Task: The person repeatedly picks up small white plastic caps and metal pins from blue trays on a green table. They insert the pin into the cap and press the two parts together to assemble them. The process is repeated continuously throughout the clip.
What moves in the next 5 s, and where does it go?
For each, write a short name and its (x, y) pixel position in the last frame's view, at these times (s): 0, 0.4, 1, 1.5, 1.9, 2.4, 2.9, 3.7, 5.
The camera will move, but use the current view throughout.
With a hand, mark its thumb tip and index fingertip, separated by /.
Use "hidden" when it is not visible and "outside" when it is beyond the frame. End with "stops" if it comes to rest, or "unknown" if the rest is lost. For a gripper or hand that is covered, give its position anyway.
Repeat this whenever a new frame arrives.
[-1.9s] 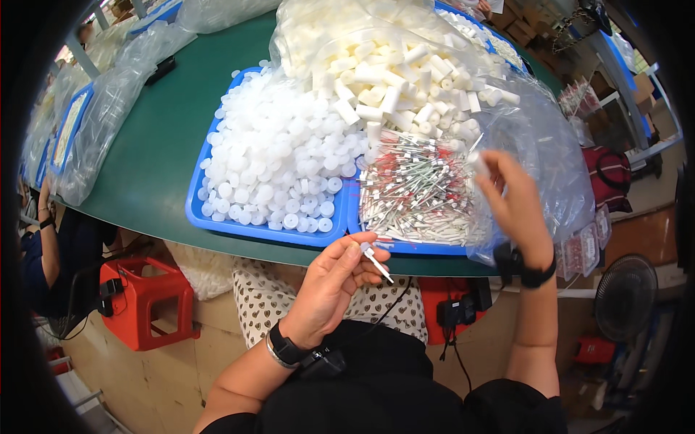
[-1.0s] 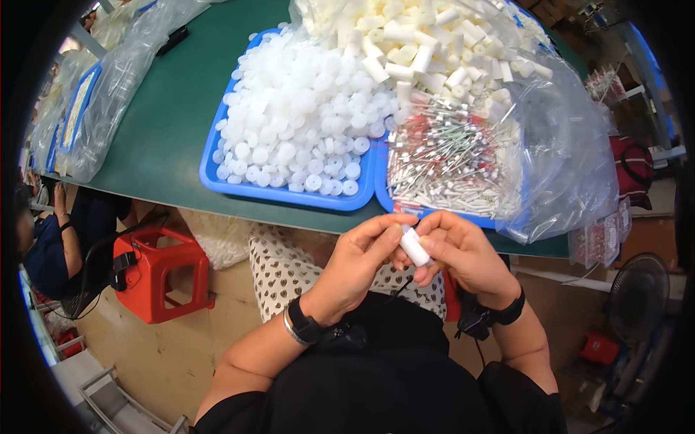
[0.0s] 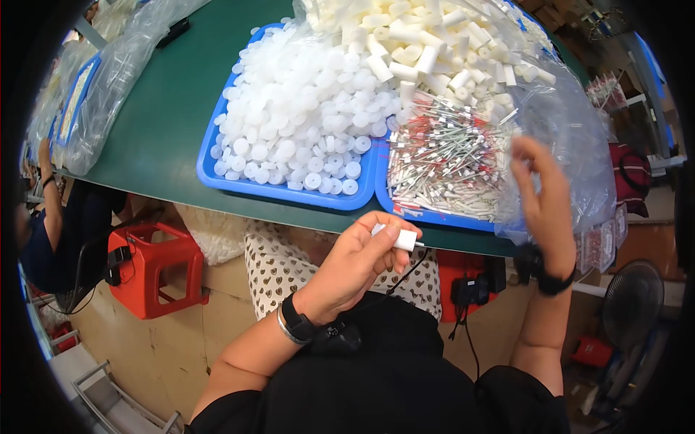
white cap with wired pin: (380, 230) (374, 229) (387, 250) (380, 247) (375, 244) (358, 258) hidden hidden hidden
white foam cylinder: (404, 239) (400, 232) (402, 253) (395, 260) (390, 248) (368, 266) hidden hidden hidden
clear plastic sleeve: (521, 166) (423, 238) hidden hidden hidden hidden hidden hidden hidden
left hand: (395, 222)/(408, 231) (395, 221)/(401, 219) (414, 262)/(424, 218) (382, 235)/(412, 218) (359, 222)/(399, 211) (352, 235)/(387, 231) (310, 235)/(320, 235) (353, 178)/(351, 164) (382, 209)/(396, 199)
right hand: (510, 171)/(511, 148) (421, 254)/(427, 233) (398, 261)/(398, 243) (386, 264)/(392, 249) (379, 256)/(386, 236) (370, 256)/(356, 266) (349, 269)/(360, 235) (476, 195)/(471, 189) (450, 210)/(441, 198)

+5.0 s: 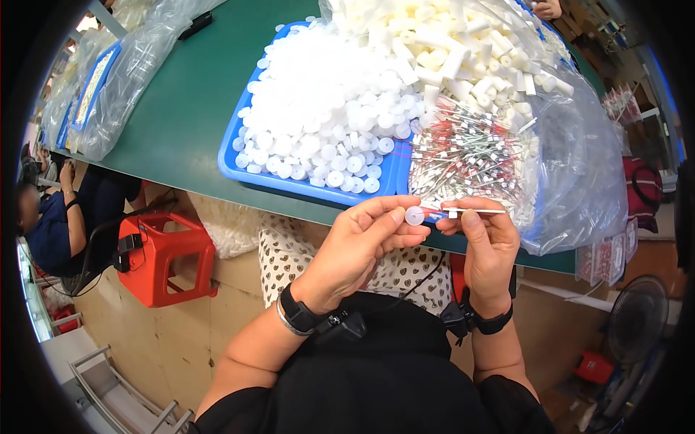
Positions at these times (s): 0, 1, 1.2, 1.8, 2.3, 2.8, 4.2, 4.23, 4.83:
metal pin with red wires: (465, 210) (425, 223) (426, 221) (430, 236) (430, 232) (435, 224) (431, 216) (431, 214) (426, 227)
left hand: (401, 210)/(415, 201) (402, 212)/(417, 204) (402, 214)/(420, 208) (403, 215)/(420, 211) (398, 210)/(415, 208) (402, 203)/(420, 198) (415, 214)/(430, 201) (414, 212)/(431, 201) (392, 206)/(413, 202)
right hand: (468, 214)/(460, 201) (437, 230)/(440, 221) (432, 231)/(435, 223) (440, 237)/(438, 230) (483, 204)/(485, 204) (514, 199)/(515, 188) (442, 225)/(443, 213) (442, 225)/(442, 213) (519, 120)/(515, 107)

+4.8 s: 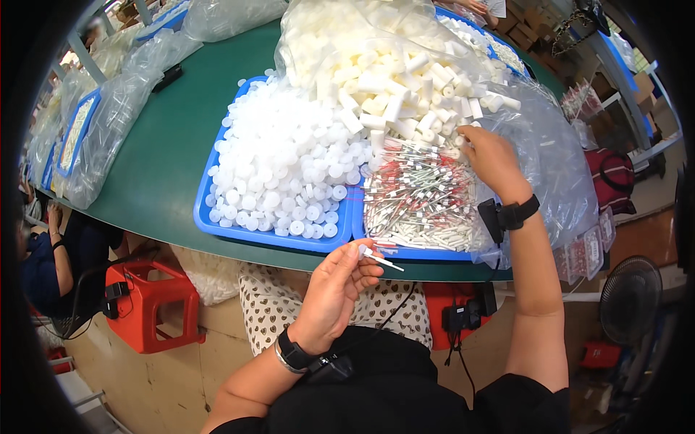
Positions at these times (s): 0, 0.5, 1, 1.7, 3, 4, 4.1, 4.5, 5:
round white plastic cap: (363, 251) (387, 268) (390, 285) (390, 280) (349, 266) (370, 278) (368, 279) (362, 280) (355, 281)
metal pin with red wires: (383, 261) (405, 288) (398, 306) hidden (390, 271) hidden hidden hidden hidden
white foam cylinder: hidden (448, 239) (404, 297) (399, 293) (372, 270) (387, 280) (385, 278) (371, 286) (368, 288)
left hand: (349, 247)/(370, 240) (377, 265)/(399, 255) (382, 283)/(397, 280) (394, 293)/(400, 264) (360, 255)/(373, 264) (378, 278)/(393, 249) (362, 264)/(392, 245) (361, 266)/(390, 247) (346, 263)/(391, 253)
right hand: (469, 145)/(464, 133) (447, 255)/(441, 235) (404, 294)/(391, 281) (409, 288)/(408, 278) (405, 291)/(404, 269) (378, 287)/(379, 269) (376, 285)/(381, 269) (369, 290)/(370, 274) (363, 293)/(365, 277)

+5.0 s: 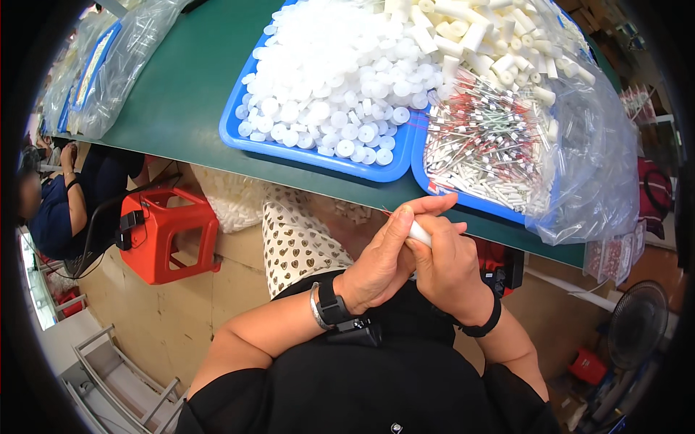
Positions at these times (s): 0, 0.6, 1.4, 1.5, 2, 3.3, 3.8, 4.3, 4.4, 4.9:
white foam cylinder: (419, 233) (403, 238) hidden hidden hidden hidden hidden hidden hidden hidden
round white plastic cap: hidden hidden hidden hidden hidden (411, 185) (424, 190) (426, 192) (425, 194) (411, 187)
metal pin with red wires: hidden hidden hidden hidden hidden (444, 194) (437, 200) (433, 198) (431, 199) (435, 206)
left hand: (401, 199)/(450, 197) (373, 201)/(414, 196) (369, 205)/(371, 196) (376, 194)/(376, 183) (383, 158)/(385, 151) (396, 170)/(415, 175) (410, 180)/(426, 180) (413, 189)/(432, 190) (408, 186)/(425, 187) (396, 178)/(415, 176)
right hand: (411, 238)/(418, 220) (413, 222)/(389, 242) (451, 198)/(449, 189) (460, 188)/(456, 177) (468, 166)/(467, 155) (451, 205)/(461, 202) (450, 210)/(457, 209) (431, 207)/(436, 208) (428, 213)/(432, 210) (485, 184)/(486, 180)

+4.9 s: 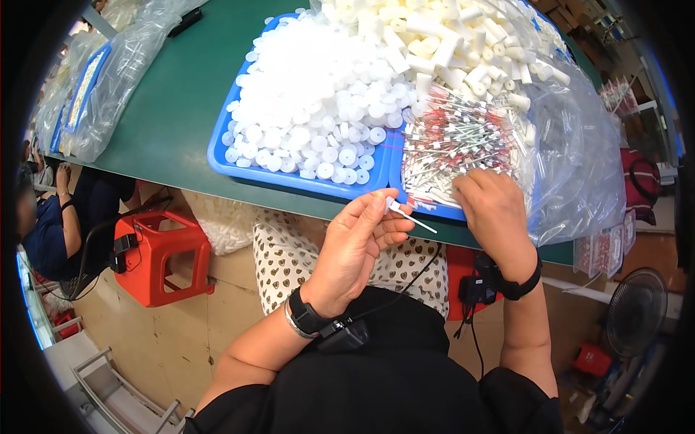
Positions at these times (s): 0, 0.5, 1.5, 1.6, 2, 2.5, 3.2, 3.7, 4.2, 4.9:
round white plastic cap: (390, 203) (392, 193) (407, 200) (409, 200) (387, 193) (389, 199) (420, 212) (417, 222) (395, 222) (375, 211)
metal pin with red wires: (414, 219) (419, 203) (420, 207) (419, 205) (413, 203) (413, 213) (445, 226) (437, 239) (429, 253) (422, 221)
white foam cylinder: hidden hidden hidden hidden hidden (514, 80) (432, 228) (426, 239) (413, 237) (400, 216)
left hand: (374, 196)/(394, 192) (378, 188)/(395, 180) (399, 199)/(411, 185) (398, 197)/(412, 187) (381, 191)/(398, 184) (376, 192)/(398, 189) (414, 213)/(425, 202) (420, 235)/(429, 210) (411, 222)/(420, 214) (391, 200)/(401, 204)
right hand: (464, 194)/(465, 190) (448, 208)/(456, 189) (433, 208)/(430, 199) (429, 211)/(428, 200) (480, 137)/(480, 123) (505, 98)/(508, 83) (431, 232)/(439, 218) (437, 233)/(440, 231) (526, 148)/(532, 136) (452, 233)/(453, 208)

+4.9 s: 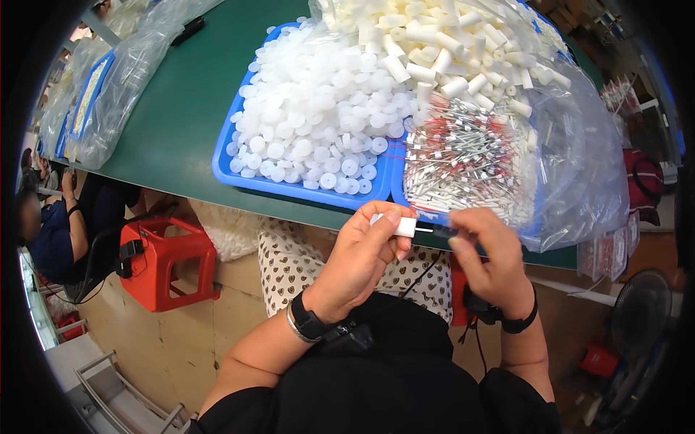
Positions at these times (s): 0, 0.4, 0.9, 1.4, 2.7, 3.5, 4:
round white plastic cap: (377, 220) (384, 230) (399, 242) hidden hidden hidden hidden
white foam cylinder: (402, 226) (407, 231) (409, 242) (407, 252) (385, 261) hidden hidden
clear plastic sleeve: (444, 229) (429, 231) hidden hidden hidden hidden hidden
left hand: (393, 209)/(403, 214) (412, 236)/(413, 219) (420, 246)/(434, 206) (393, 224)/(429, 210) (366, 230)/(401, 226) (368, 207)/(369, 191) (375, 157)/(383, 142)
right hand: (454, 242)/(455, 217) (429, 249)/(428, 227) (412, 254)/(413, 233) (401, 256)/(406, 236) (386, 250)/(374, 265) (422, 175)/(425, 171) (452, 158)/(454, 150)

